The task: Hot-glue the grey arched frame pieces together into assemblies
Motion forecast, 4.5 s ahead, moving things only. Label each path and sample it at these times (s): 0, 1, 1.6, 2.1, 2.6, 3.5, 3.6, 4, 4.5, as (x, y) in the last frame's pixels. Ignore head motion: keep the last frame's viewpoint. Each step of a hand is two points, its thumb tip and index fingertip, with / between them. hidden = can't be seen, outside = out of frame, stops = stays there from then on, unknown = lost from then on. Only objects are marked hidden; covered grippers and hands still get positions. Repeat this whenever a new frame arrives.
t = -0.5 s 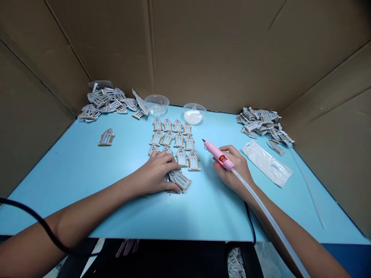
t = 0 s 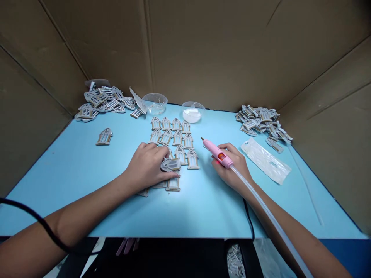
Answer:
pink hot glue gun: (217, 154) (218, 153) (219, 154) (219, 153) (210, 176) (209, 175) (209, 176) stops
grey arched frame piece: (171, 164) (169, 170) (169, 170) (171, 170) (177, 168) stops
left hand: (178, 176)/(165, 162) (165, 190)/(176, 151) (160, 185)/(175, 157) (168, 183)/(178, 153) (175, 181)/(178, 142) (178, 184)/(179, 146) (178, 185)/(179, 147) (179, 184)/(181, 148) (179, 183)/(182, 148)
right hand: (216, 160)/(215, 162) (217, 160)/(216, 162) (217, 159)/(215, 159) (217, 159)/(215, 160) (206, 178)/(206, 183) (205, 178)/(208, 183) (205, 178)/(209, 183) (205, 179)/(211, 185) (205, 178)/(212, 186)

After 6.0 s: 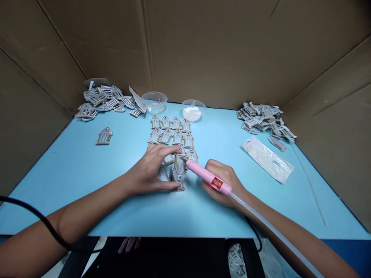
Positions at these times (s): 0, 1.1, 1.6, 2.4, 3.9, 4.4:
pink hot glue gun: (208, 177) (208, 175) (208, 175) (200, 183) (218, 150) (218, 150)
grey arched frame piece: (179, 168) (178, 168) (178, 167) (179, 166) (197, 195) hidden
left hand: (179, 183)/(181, 150) (179, 181)/(180, 151) (178, 181)/(180, 151) (180, 176)/(182, 154) (193, 216)/(182, 219) (192, 199)/(195, 179)
right hand: (205, 180)/(213, 185) (205, 179)/(206, 182) (206, 178)/(206, 181) (208, 177)/(205, 181) (216, 156)/(217, 158) (216, 157)/(216, 157)

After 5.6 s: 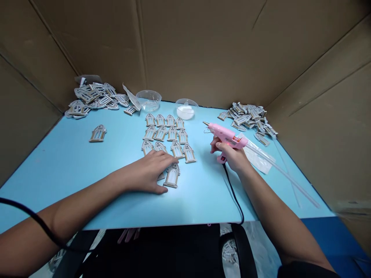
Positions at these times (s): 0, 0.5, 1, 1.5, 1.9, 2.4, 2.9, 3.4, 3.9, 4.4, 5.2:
pink hot glue gun: (226, 137) (221, 146) (208, 164) (205, 163) (204, 164) (203, 164) (203, 165) stops
grey arched frame piece: (172, 175) (174, 172) (172, 157) (174, 158) (175, 160) stops
left hand: (165, 188)/(177, 165) (171, 185)/(177, 159) (171, 169)/(175, 138) (174, 171)/(178, 139) (176, 173)/(180, 142) stops
right hand: (215, 144)/(212, 144) (210, 154)/(207, 154) (200, 170)/(206, 174) (200, 170)/(208, 172) stops

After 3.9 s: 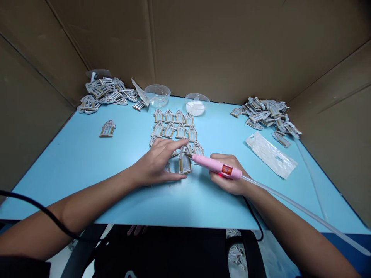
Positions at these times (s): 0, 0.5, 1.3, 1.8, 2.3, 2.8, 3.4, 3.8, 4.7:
pink hot glue gun: (216, 166) (217, 166) (217, 167) (217, 166) (216, 165) (208, 175) (226, 148) stops
grey arched frame piece: (185, 161) (186, 161) (185, 160) (184, 160) (185, 159) (184, 160) (185, 172) stops
left hand: (185, 176)/(190, 142) (185, 176)/(189, 142) (186, 175)/(188, 140) (186, 174)/(187, 141) (186, 174)/(189, 140) (186, 169)/(190, 142) (185, 189)/(189, 152) (183, 185)/(187, 167) (180, 192)/(192, 158)
right hand: (213, 173)/(222, 175) (213, 173)/(222, 176) (213, 172)/(221, 177) (212, 171)/(217, 177) (213, 171)/(209, 174) (209, 168)/(205, 169) (221, 153)/(219, 154) stops

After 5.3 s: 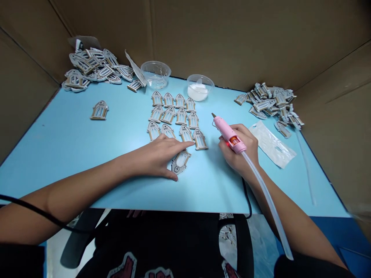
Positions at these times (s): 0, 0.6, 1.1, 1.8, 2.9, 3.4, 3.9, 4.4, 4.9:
pink hot glue gun: (229, 135) (217, 157) (214, 159) (215, 159) (217, 158) (217, 159) (217, 157) (211, 160) (224, 136)
grey arched frame piece: (181, 161) (183, 144) (184, 146) (184, 146) (184, 144) (184, 145) (184, 143) (183, 143) (187, 155)
left hand: (178, 177)/(195, 143) (187, 166)/(190, 116) (187, 166)/(193, 120) (188, 167)/(194, 121) (188, 166)/(193, 120) (189, 167)/(192, 121) (189, 164)/(192, 120) (188, 162)/(193, 125) (186, 176)/(197, 133)
right hand: (222, 140)/(222, 142) (209, 158)/(215, 164) (208, 160)/(213, 165) (209, 160)/(213, 165) (210, 159)/(213, 164) (210, 159)/(213, 164) (210, 158)/(213, 164) (208, 157)/(208, 161) (219, 143)/(223, 146)

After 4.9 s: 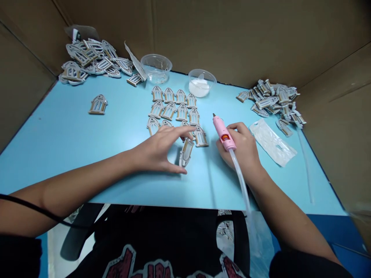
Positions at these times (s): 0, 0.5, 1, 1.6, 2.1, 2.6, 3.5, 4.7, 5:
pink hot glue gun: (224, 134) (225, 131) (227, 131) (238, 124) (234, 126) (248, 120) (232, 131) (217, 141) (207, 157)
grey arched frame piece: (186, 152) (194, 168) hidden hidden (169, 153) (179, 157) (175, 152) (173, 142) (172, 145)
grey arched frame piece: (153, 126) (153, 126) (153, 126) (153, 126) (153, 126) (153, 126) (153, 126) (132, 128) (130, 125)
clear plastic packet: (274, 143) (274, 143) (274, 143) (274, 143) (274, 143) (286, 146) (269, 140) stops
left hand: (185, 173)/(197, 130) (182, 192)/(175, 188) (187, 181)/(196, 158) (182, 165)/(184, 144) (169, 163)/(172, 148) (177, 170)/(186, 150) (172, 168)/(181, 142) (172, 157)/(174, 118) (172, 159)/(174, 116)
right hand: (219, 141)/(223, 144) (220, 139)/(221, 141) (221, 137)/(220, 138) (227, 130)/(226, 130) (223, 130)/(226, 131) (238, 126)/(237, 116) (218, 139)/(215, 142) (205, 147)/(204, 154) (194, 162)/(204, 168)

